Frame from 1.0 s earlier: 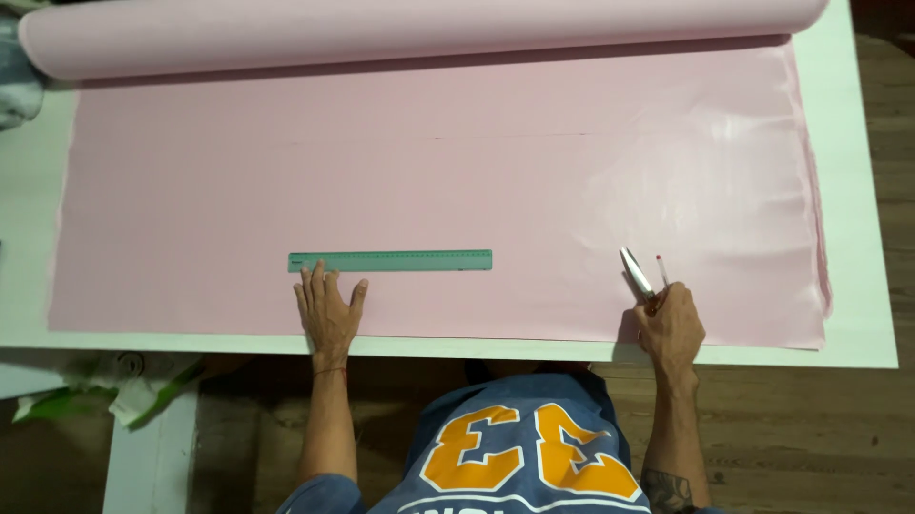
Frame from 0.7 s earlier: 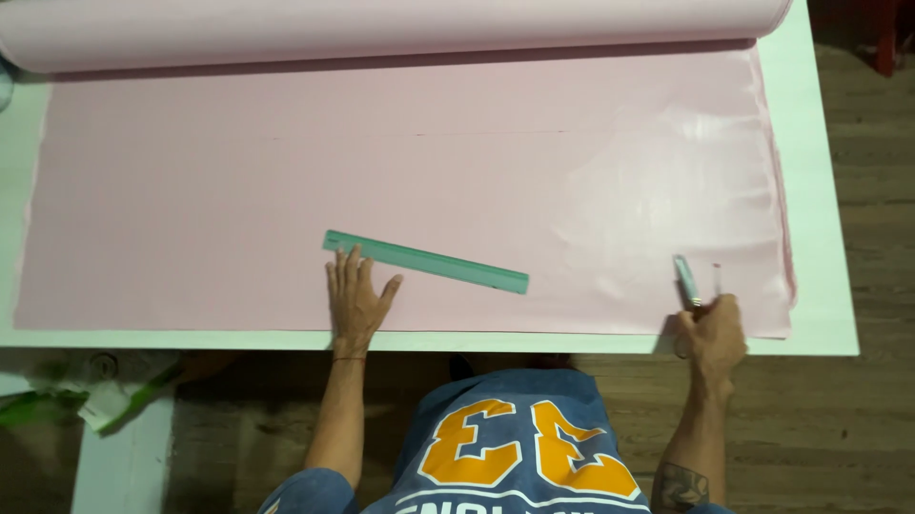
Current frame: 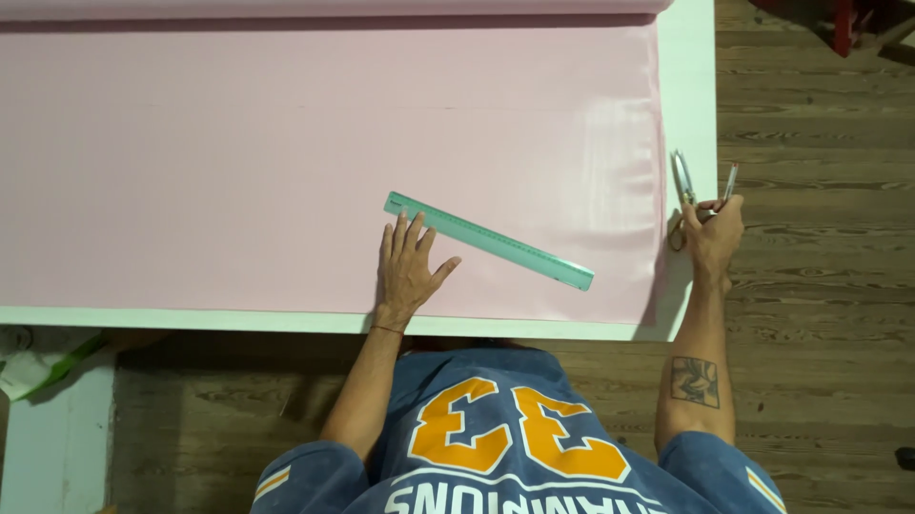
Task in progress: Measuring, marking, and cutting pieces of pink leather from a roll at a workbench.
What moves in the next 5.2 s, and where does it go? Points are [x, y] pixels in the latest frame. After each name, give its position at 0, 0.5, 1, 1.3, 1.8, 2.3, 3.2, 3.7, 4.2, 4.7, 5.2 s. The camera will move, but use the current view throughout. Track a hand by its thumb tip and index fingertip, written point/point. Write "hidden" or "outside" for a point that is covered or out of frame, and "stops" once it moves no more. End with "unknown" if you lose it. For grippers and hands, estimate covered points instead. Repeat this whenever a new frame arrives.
green plastic ruler: [489, 241] [404, 208] [361, 189] stops
gold-handled scissors: [683, 200] [681, 199] [676, 210] [675, 205] [693, 315] [678, 332] [669, 311] [681, 302] [682, 293] [681, 291] [681, 282]
clear pen with red end: [729, 187] [566, 248] [544, 253] stops
left hand: [461, 259]/[432, 231] [373, 227]/[348, 207] [494, 271]/[488, 262] [608, 324]/[608, 307] [642, 303]/[632, 285] [658, 306]/[664, 286] [667, 299]/[670, 290] stops
right hand: [687, 206]/[710, 207] [575, 257]/[581, 256] [665, 250]/[678, 241] [687, 238]/[717, 219] [708, 325]/[671, 350] [691, 338]/[663, 369] [666, 328]/[652, 349] [675, 319]/[668, 341] [677, 305]/[665, 329] [674, 306]/[665, 329] [680, 295]/[666, 319]

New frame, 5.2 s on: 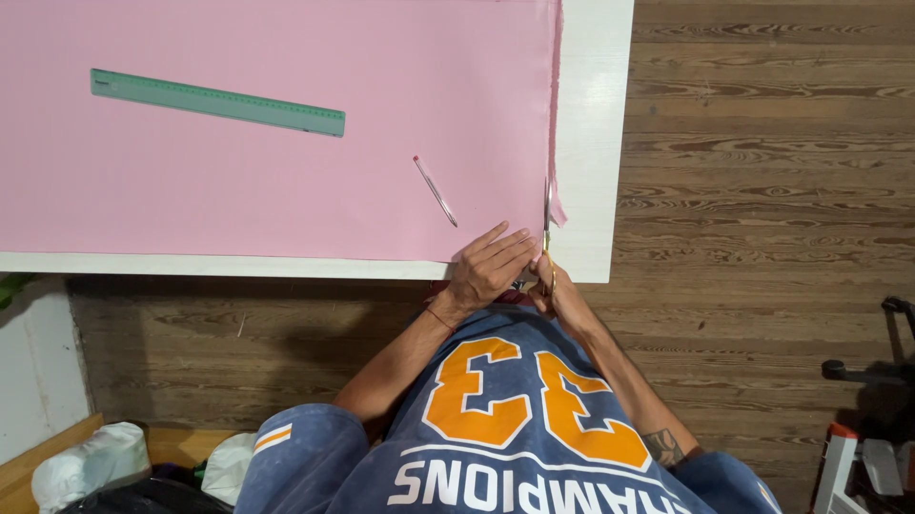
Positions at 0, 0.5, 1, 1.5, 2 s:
gold-handled scissors: [548, 240] [545, 237] [545, 236] [546, 222] [545, 213]
right hand: [545, 254]/[533, 276] [539, 253]/[530, 275] [533, 253]/[530, 273] [544, 236]/[527, 255] [535, 229]/[529, 253]

